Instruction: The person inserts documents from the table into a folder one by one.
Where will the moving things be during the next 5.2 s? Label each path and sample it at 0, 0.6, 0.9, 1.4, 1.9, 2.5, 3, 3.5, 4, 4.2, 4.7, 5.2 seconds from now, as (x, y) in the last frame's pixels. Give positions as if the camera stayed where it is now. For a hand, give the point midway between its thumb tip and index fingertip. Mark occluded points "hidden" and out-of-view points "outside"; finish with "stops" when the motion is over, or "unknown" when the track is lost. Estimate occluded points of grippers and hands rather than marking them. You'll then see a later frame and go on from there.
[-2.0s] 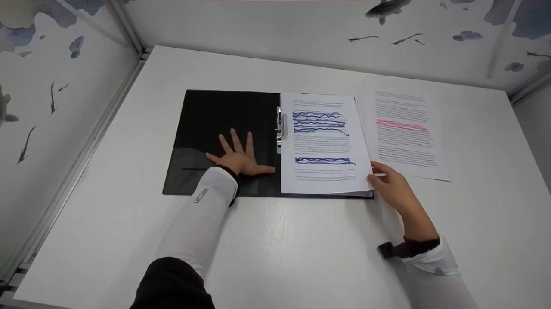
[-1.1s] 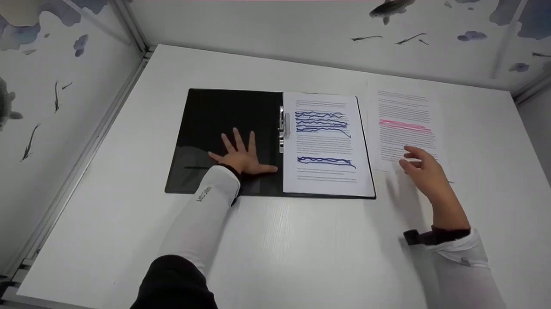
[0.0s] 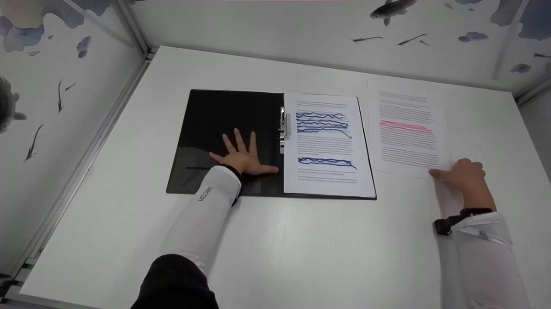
printed sheet with pink highlight: (407, 131) (410, 132) (411, 131) (409, 132) (410, 133) (419, 121) (432, 115) (362, 127) (343, 132) (338, 134) (330, 136) (330, 136)
right hand: (448, 171) (446, 173) (445, 171) (452, 169) (461, 169) (471, 165) (475, 165) (415, 164) (394, 167) (388, 167) (381, 168) (381, 167)

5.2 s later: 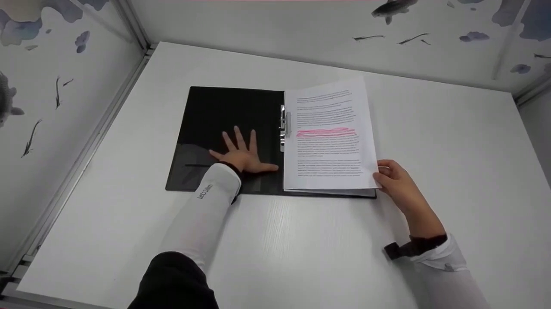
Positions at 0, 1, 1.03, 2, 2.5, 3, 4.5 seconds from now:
right hand: (376, 168) (376, 173) (376, 173) (370, 152) (332, 138) (318, 145) (313, 149)

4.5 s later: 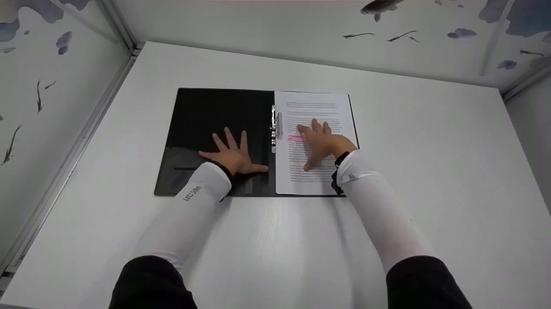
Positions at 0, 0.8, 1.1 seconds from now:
left hand: (260, 150) (268, 104) (274, 105)

